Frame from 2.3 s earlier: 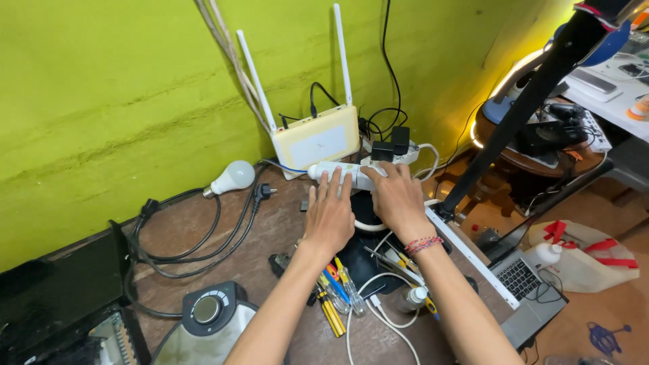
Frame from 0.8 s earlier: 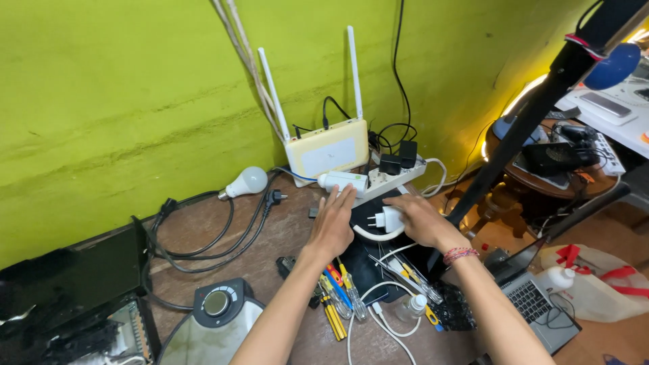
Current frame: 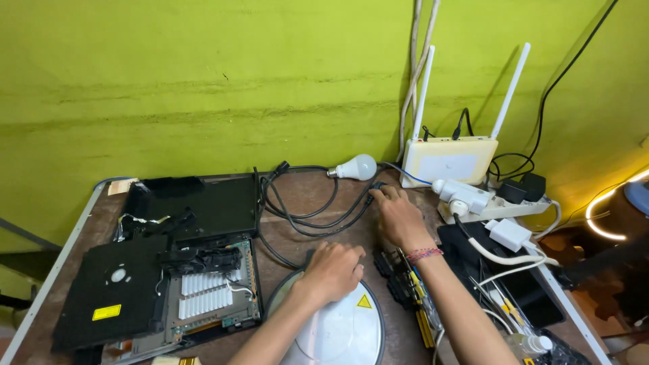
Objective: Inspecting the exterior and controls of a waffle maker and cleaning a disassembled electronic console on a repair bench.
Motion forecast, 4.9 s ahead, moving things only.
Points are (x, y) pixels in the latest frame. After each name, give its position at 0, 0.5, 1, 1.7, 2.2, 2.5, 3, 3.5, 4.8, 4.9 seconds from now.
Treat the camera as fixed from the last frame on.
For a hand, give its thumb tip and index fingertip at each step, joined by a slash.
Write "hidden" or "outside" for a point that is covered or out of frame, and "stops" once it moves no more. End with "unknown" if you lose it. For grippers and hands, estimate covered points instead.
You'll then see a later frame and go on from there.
black power plug with cord: (377, 189) (375, 187) (379, 200) (469, 210) (505, 211) (503, 207) (496, 208) (488, 207) (489, 217) (488, 218)
left hand: (362, 267)/(363, 254) (359, 263)/(357, 257) (353, 235)/(355, 210) (446, 216)/(447, 207) (496, 225)/(487, 222) (492, 229)/(486, 221) (487, 237)/(489, 223) (488, 238)/(479, 195) (481, 253)/(469, 203) (479, 251)/(466, 204)
right hand: (389, 212)/(374, 189) (379, 206)/(368, 191) (379, 217)/(373, 203) (471, 219)/(481, 203) (519, 229)/(519, 204) (519, 212)/(522, 204) (509, 210)/(509, 203) (498, 211)/(495, 201) (494, 217)/(498, 215) (492, 214)/(495, 213)

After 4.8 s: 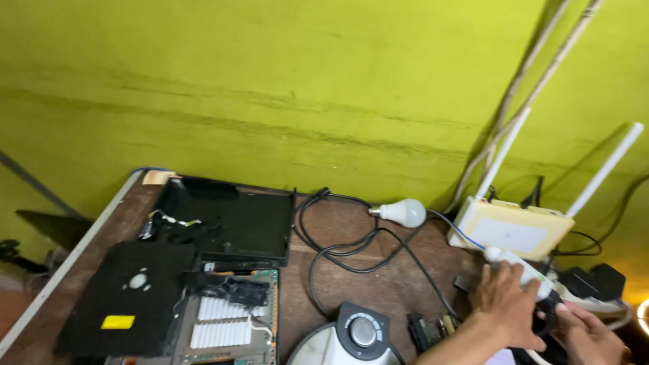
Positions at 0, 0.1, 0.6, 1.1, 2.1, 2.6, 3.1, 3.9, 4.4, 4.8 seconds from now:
left hand: (545, 351)/(535, 284) (545, 350)/(531, 285) (537, 352)/(536, 289) (549, 340)/(541, 284) (500, 319)/(513, 284) outside/(339, 341) outside outside outside outside
right hand: (559, 306)/(563, 304) (555, 301)/(558, 299) (557, 304)/(556, 295) (558, 294)/(563, 293) (531, 299)/(556, 284) (359, 355)/(361, 329) outside outside outside outside

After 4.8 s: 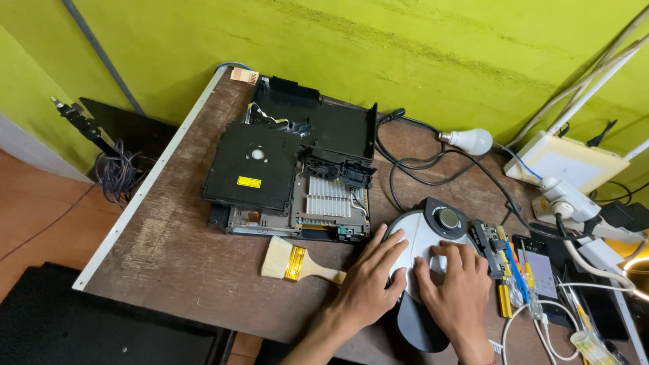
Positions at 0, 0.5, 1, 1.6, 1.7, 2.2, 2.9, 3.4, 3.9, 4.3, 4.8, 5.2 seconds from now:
left hand: (403, 269)/(406, 241) (401, 269)/(405, 242) (399, 268)/(405, 242) (401, 269)/(406, 240) (401, 269)/(408, 240) (404, 268)/(409, 240) (404, 268)/(409, 241) (414, 276)/(422, 255) (415, 277)/(422, 255) (415, 277)/(423, 256) (436, 286)/(445, 269) (527, 352)/(548, 336)
right hand: (419, 262)/(434, 252) (418, 260)/(436, 253) (419, 259)/(438, 253) (417, 257)/(436, 253) (417, 257)/(436, 253) (420, 258)/(438, 253) (425, 259)/(441, 257) (433, 267)/(439, 254) (435, 271)/(439, 251) (436, 271)/(439, 251) (466, 280)/(466, 268) (584, 345)/(581, 332)

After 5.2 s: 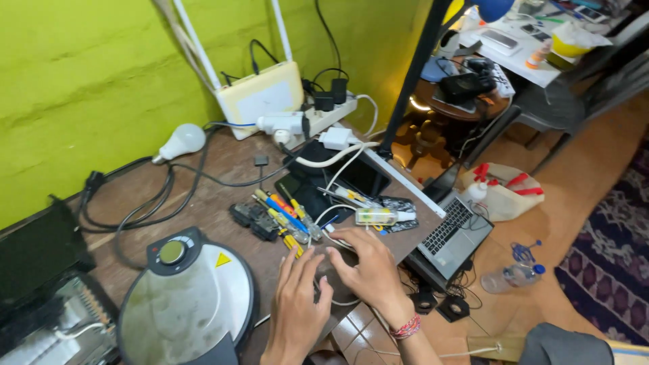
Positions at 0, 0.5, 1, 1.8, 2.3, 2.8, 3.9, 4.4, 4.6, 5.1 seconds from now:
blue smartphone: (363, 177) (363, 177) (363, 172) (367, 181) (375, 192) (320, 187) (297, 192) (302, 197) stops
small clear spray bottle: (383, 216) (383, 216) (383, 216) (383, 216) (383, 216) (383, 216) hidden hidden hidden (369, 237)
left hand: (321, 283)/(323, 257) (350, 261)/(354, 243) (345, 251)/(353, 245) (342, 258)/(349, 249) (346, 253)/(354, 244) (337, 264)/(342, 253) (319, 264)/(314, 238) (314, 269)/(310, 241) stops
right hand: (330, 249)/(329, 236) (373, 192)/(378, 178) (357, 192)/(375, 162) (374, 177)/(375, 185) (391, 191)/(385, 187) (332, 203)/(334, 198) (301, 213)/(303, 189) (320, 204)/(316, 190) (338, 218)/(337, 206) (355, 250)/(357, 222)

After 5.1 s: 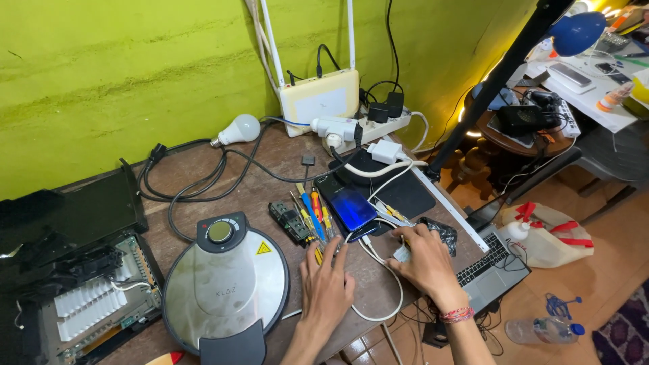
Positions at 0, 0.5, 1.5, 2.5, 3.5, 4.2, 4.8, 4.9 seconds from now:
small clear spray bottle: (403, 253) (388, 243) (414, 244) stops
left hand: (346, 277)/(345, 244) (342, 277)/(340, 245) (339, 275)/(335, 245) (349, 192)/(345, 176) (363, 136)/(327, 111) (336, 143)/(312, 112) (223, 282)/(216, 259) (223, 284)/(215, 262)
right hand: (387, 264)/(393, 236) (379, 252)/(380, 241) (346, 233)/(356, 218) (356, 184)/(352, 177) (369, 141)/(361, 127) (346, 155)/(352, 133) (239, 262)/(237, 241) (237, 263)/(237, 243)

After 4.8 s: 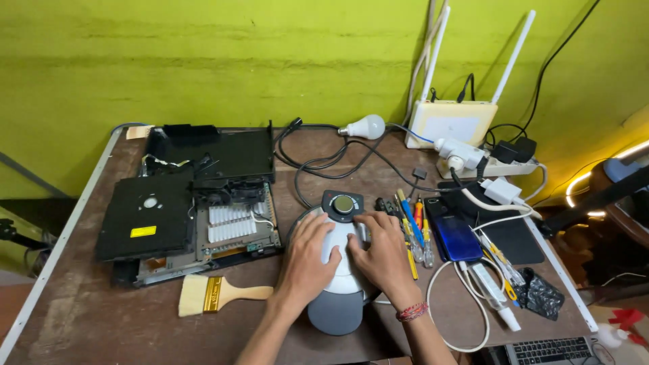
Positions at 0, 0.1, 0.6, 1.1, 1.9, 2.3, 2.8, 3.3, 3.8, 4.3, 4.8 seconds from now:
round silver waffle maker: (340, 262) (340, 262) (340, 262) (340, 262) (340, 262) (340, 262) (340, 262) (340, 262) (337, 253) (336, 252) (343, 249)
left hand: (335, 247)/(334, 225) (335, 248)/(333, 228) (291, 249)/(301, 247) (300, 260)/(308, 256) (302, 259)/(311, 257) (302, 258)/(310, 258) (304, 257)/(312, 256) (304, 257)/(313, 256) (339, 335)/(353, 296) (325, 329)/(348, 302) (348, 268)/(366, 243)
right hand: (353, 236)/(355, 218) (351, 236)/(354, 219) (337, 210)/(339, 191) (331, 207)/(343, 195) (334, 212)/(341, 195) (326, 197)/(362, 206) (335, 213)/(342, 194) (337, 210)/(342, 195) (338, 210)/(343, 192) (367, 240)/(356, 221) (399, 215)/(390, 205)

